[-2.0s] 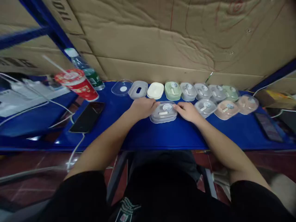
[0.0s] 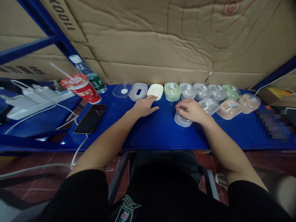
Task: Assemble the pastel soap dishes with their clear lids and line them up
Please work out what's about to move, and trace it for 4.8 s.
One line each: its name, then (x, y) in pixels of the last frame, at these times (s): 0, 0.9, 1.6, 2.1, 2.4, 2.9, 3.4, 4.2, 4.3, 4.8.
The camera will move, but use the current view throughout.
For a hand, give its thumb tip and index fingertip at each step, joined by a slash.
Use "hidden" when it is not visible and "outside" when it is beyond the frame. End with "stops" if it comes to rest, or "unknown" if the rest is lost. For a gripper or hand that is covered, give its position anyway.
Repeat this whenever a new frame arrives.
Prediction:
grey slotted soap dish body: (183, 119) (187, 111) stops
clear lid with round sticker: (184, 115) (187, 109) stops
cream soap dish base tray: (155, 92) (152, 116) (153, 111) (154, 114) hidden hidden hidden hidden hidden hidden
grey slotted soap dish body: (138, 92) (138, 92) (150, 87) (153, 101) (154, 110) (153, 110) (153, 110) (153, 110) (153, 110) (151, 107)
clear lid with round sticker: (123, 90) (123, 90) (123, 90) (123, 90) (123, 90) (123, 90) (128, 88) (154, 102) (154, 105) (151, 104)
left hand: (158, 107)/(157, 97) (156, 117)/(158, 113) (145, 91)/(139, 87) unknown
right hand: (178, 110)/(174, 110) (161, 128)/(156, 123) (161, 124)/(157, 115) (167, 112)/(169, 100) (166, 116)/(166, 109) (166, 119)/(164, 111) (166, 120)/(164, 110) (165, 118)/(164, 105) (164, 120)/(163, 109) (165, 123)/(160, 111)

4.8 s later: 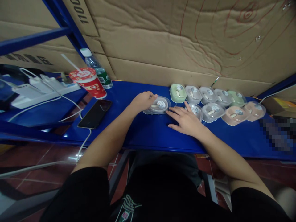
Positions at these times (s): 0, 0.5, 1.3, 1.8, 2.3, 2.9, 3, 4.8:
grey slotted soap dish body: (157, 107) (153, 104) (157, 106) (169, 109) (170, 109) (157, 98) (158, 98) (167, 107)
clear lid with round sticker: (157, 104) (153, 101) (158, 103) (171, 107) (171, 105) (158, 95) (159, 95) (137, 87)
left hand: (156, 95)/(154, 100) (149, 91)/(148, 98) (151, 96)/(149, 101) (166, 103)/(163, 100) (171, 114)/(170, 101) (160, 106)/(156, 93) (161, 107)/(157, 94) (133, 85)/(130, 88)
right hand: (169, 124)/(165, 112) (170, 124)/(166, 110) (170, 124)/(166, 111) (174, 117)/(171, 109) (178, 112)/(177, 106) (179, 111)/(178, 105) (179, 111)/(178, 105) (176, 118)/(174, 106)

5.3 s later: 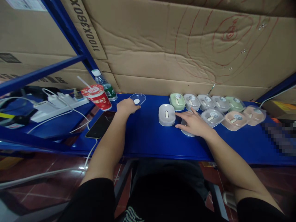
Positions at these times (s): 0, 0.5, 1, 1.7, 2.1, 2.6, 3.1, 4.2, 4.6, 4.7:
cream soap dish base tray: hidden hidden hidden hidden hidden (176, 107) (176, 103) (174, 104) (167, 104) (164, 106)
grey slotted soap dish body: (167, 115) (166, 114) (167, 114) (168, 107) (172, 104) (168, 98) (148, 91) (149, 100) stops
clear lid with round sticker: (137, 100) (127, 98) stops
left hand: (141, 106)/(135, 108) (138, 99)/(135, 102) (166, 126)/(164, 103) (167, 118)/(165, 105) (172, 119)/(168, 104) (169, 114)/(164, 99) (153, 102)/(144, 87) (152, 109)/(159, 106) (153, 103)/(151, 100) (150, 101)/(146, 97)
right hand: (176, 125)/(174, 114) (169, 124)/(166, 119) (170, 123)/(167, 122) (173, 117)/(179, 105) (176, 115)/(182, 98) (179, 112)/(181, 101) (181, 113)/(179, 110) (180, 115)/(176, 114) (174, 116)/(169, 115) (169, 114)/(166, 113)

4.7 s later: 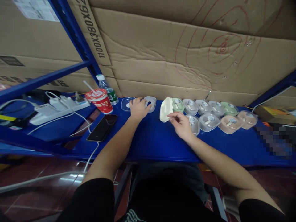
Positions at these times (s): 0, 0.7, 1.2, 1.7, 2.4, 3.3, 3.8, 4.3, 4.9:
grey slotted soap dish body: (194, 126) (194, 126) (194, 126) (194, 126) (187, 131) (159, 124) stops
clear lid with round sticker: (194, 123) (194, 123) (194, 123) (194, 123) (187, 130) (162, 115) (141, 95) (128, 101) (130, 103)
cream soap dish base tray: (166, 110) (158, 106) stops
left hand: (150, 104)/(146, 101) (145, 106)/(139, 102) (142, 103)/(137, 102) (136, 103)/(134, 102) (139, 100)/(136, 100) (164, 121)/(165, 110) (130, 94)/(131, 90) (120, 96)/(121, 96) (129, 98)/(123, 99)
right hand: (169, 118)/(167, 117) (162, 112)/(165, 108) (160, 113)/(162, 109) (152, 121)/(156, 110) (167, 122)/(172, 115) (162, 121)/(162, 109) (170, 106)/(170, 101) (162, 114)/(161, 112) (160, 115)/(160, 114)

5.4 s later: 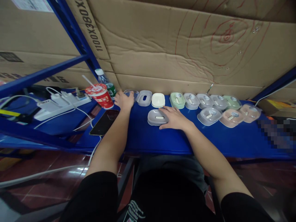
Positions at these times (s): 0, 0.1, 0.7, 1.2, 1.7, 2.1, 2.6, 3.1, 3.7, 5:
grey slotted soap dish body: (158, 117) (158, 117) (168, 104) (167, 105) (177, 98) (145, 84) (145, 95) (145, 95) (143, 94) (149, 94)
cream soap dish base tray: hidden hidden hidden (168, 119) (168, 119) (168, 119) (163, 120) (158, 120) (159, 95) (160, 98)
left hand: (132, 92)/(123, 90) (137, 92)/(130, 88) (165, 112)/(166, 99) (164, 111)/(164, 103) (168, 112)/(168, 103) (148, 96)/(144, 95) (149, 103)/(146, 102) (149, 102)/(145, 102) (149, 103)/(145, 99) (165, 112)/(164, 101)
right hand: (159, 129)/(157, 110) (160, 128)/(158, 109) (167, 105)/(172, 98) (167, 103)/(173, 98) (188, 89)/(183, 91) (169, 110)/(170, 105) (166, 122)/(167, 114) (167, 128)/(163, 126) (164, 104)/(162, 103) (171, 108)/(175, 101)

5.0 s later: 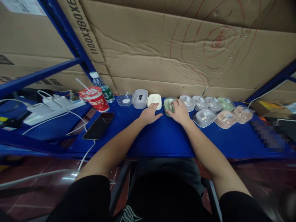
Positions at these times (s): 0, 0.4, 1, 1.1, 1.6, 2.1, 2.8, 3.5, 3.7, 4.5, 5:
green slotted soap dish body: (170, 107) (171, 108) (171, 107) (171, 107) (170, 106) (170, 106) (161, 105) (168, 102) (169, 102) (139, 88) (141, 96)
clear lid with round sticker: (170, 104) (171, 105) (164, 93) (136, 77) (122, 98) (126, 98) stops
left hand: (161, 114)/(160, 104) (161, 114)/(160, 104) (156, 106)/(151, 101) (140, 92)/(134, 92) (129, 97)/(125, 96) (137, 94)/(134, 92) (157, 108)/(151, 91) (164, 120)/(158, 94) (163, 117)/(161, 98) (142, 97)/(136, 96) (143, 102)/(138, 98)
right hand: (167, 111)/(171, 103) (171, 105)/(172, 98) (185, 93)/(179, 91) (171, 100)/(174, 95) (164, 114)/(169, 104) (166, 113)/(168, 105) (162, 114)/(160, 105) (180, 96)/(173, 94) (184, 95)/(175, 95) (169, 112)/(170, 108) (173, 113)/(172, 114)

